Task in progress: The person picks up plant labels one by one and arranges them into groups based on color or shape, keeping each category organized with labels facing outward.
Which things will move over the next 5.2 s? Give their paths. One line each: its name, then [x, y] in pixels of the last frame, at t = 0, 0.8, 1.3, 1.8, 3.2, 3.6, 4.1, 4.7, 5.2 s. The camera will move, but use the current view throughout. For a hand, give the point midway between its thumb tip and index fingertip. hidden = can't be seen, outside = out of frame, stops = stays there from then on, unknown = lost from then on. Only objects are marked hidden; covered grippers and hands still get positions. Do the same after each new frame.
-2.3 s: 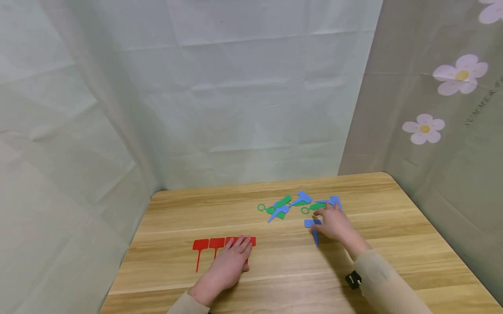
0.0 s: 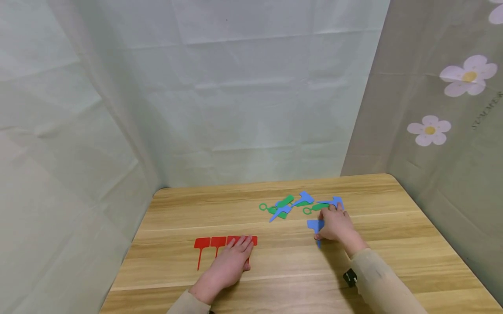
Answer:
blue T-shaped plant label: [316, 228] [318, 230] [315, 230] [314, 230] [317, 225] [307, 226] [294, 228] [275, 238] [268, 240]
right hand: [310, 231] [316, 233] [303, 226] [305, 232] [308, 218] [298, 223] [285, 224] [266, 230] [259, 231]

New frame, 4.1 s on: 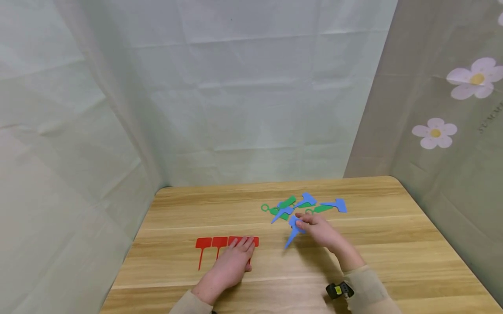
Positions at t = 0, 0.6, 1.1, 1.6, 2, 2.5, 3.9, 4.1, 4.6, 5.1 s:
blue T-shaped plant label: [296, 229] [277, 239] [270, 241] [270, 244] stops
right hand: [287, 226] [268, 231] [261, 232] [262, 237] [262, 239] [263, 239] [266, 234] stops

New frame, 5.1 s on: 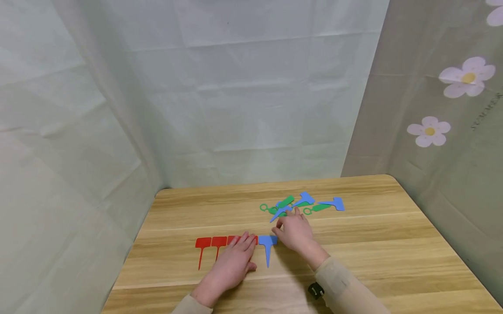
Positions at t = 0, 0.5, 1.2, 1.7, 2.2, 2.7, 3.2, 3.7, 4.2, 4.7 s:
left hand: [248, 255] [257, 256] stops
right hand: [267, 231] [273, 229] [275, 228] [277, 225] [280, 209] [278, 206] [278, 207] [281, 206] stops

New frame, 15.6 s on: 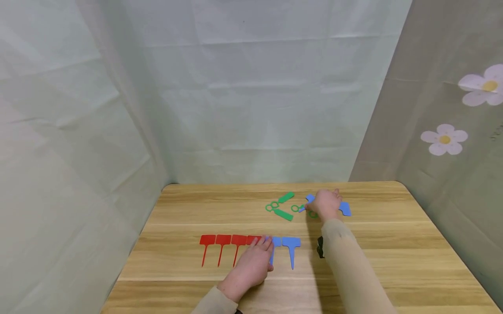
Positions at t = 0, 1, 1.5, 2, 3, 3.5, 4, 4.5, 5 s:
blue T-shaped plant label: [311, 201] [310, 200] [310, 199] [310, 201] [310, 218] [314, 231] [314, 241] [314, 246] [312, 247]
right hand: [304, 209] [303, 208] [305, 205] [308, 197] [310, 214] [309, 223] [309, 231] [307, 236] [306, 239]

